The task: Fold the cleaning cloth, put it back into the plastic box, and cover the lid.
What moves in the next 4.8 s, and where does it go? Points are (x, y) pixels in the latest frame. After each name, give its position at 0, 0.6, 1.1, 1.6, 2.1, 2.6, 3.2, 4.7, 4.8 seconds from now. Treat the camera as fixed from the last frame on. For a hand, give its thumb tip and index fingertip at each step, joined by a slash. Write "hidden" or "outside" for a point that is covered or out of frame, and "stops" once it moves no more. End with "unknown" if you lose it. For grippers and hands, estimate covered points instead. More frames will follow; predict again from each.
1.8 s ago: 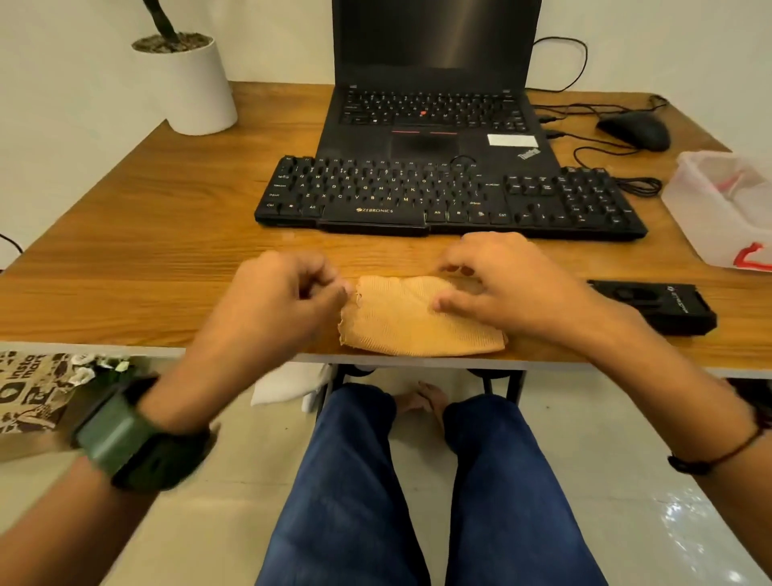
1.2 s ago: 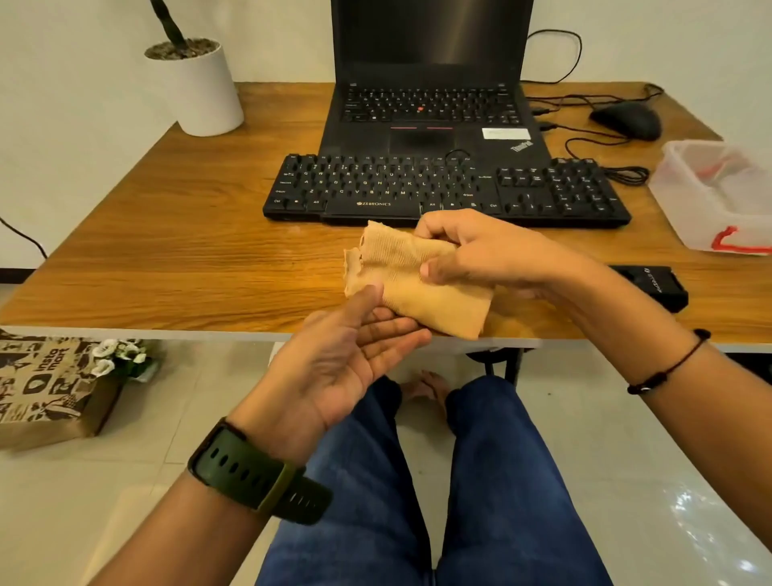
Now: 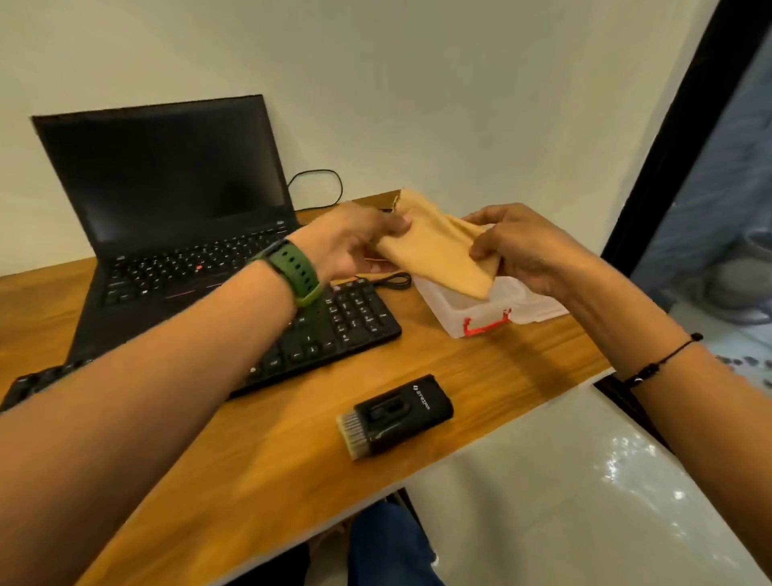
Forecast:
yellow cleaning cloth: (439, 245) (454, 290) (451, 312) (458, 294) (465, 276) stops
black cleaning brush: (397, 416) (397, 416) (397, 416) (397, 416) (400, 406) (348, 392) (253, 412) (384, 290) (418, 259)
left hand: (415, 229)/(406, 223) (439, 253)/(448, 268) (457, 281)/(458, 272) (461, 270)/(460, 269) (412, 441)/(409, 377) (348, 421)/(330, 350) (244, 405)/(253, 373) (379, 286)/(376, 280) (414, 260)/(396, 240)
right hand: (468, 253)/(452, 231) (471, 281)/(470, 275) (448, 289)/(454, 276) (456, 289)/(458, 276) (402, 416)/(387, 383) (335, 437)/(341, 383) (253, 370)/(239, 390) (369, 316)/(397, 260) (405, 275)/(429, 247)

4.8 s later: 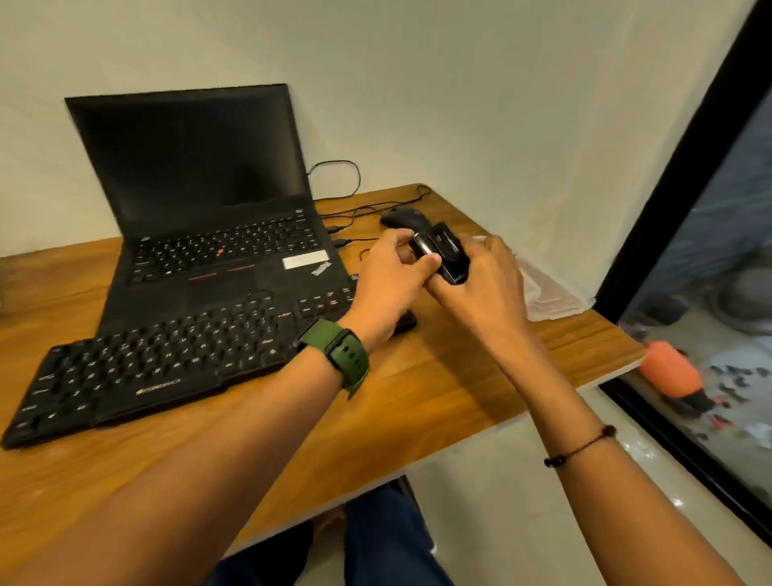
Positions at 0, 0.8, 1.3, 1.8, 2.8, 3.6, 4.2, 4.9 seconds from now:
black cleaning brush: (442, 253) (486, 285) (479, 277) stops
clear plastic lid: (552, 294) (552, 294) (546, 289) (516, 256) (487, 258) (471, 258) (480, 268) (487, 267)
left hand: (436, 253)/(419, 233) (470, 260)/(483, 259) (465, 268)/(474, 250) (453, 258)/(462, 245) (436, 274)/(446, 268) (448, 266)/(447, 271) (477, 287)/(461, 267) (479, 272)/(471, 253)
right hand: (426, 267)/(450, 241) (483, 243)/(502, 248) (547, 284)/(566, 284) (530, 234)/(524, 221) (465, 289)/(455, 276) (482, 266)/(472, 265) (522, 276)/(521, 276) (543, 276)/(533, 287)

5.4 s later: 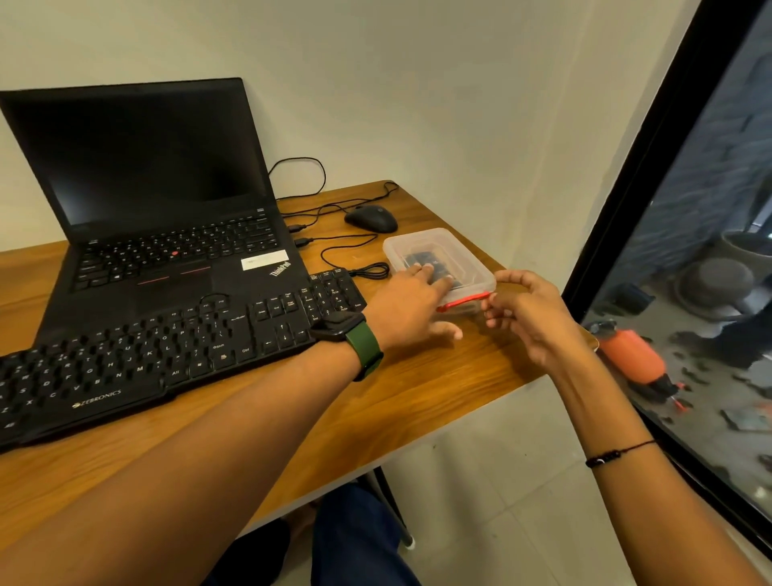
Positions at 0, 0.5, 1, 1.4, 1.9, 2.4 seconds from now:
left hand: (463, 328)/(451, 274) (453, 290)/(449, 269) (450, 247)/(439, 240) (396, 234)/(386, 243) (390, 234)/(394, 234) (396, 231)/(410, 233)
right hand: (488, 300)/(491, 275) (484, 284)/(489, 273) (430, 204)/(444, 222) (428, 222)/(435, 232) (432, 228)/(429, 235) (433, 223)/(420, 231)

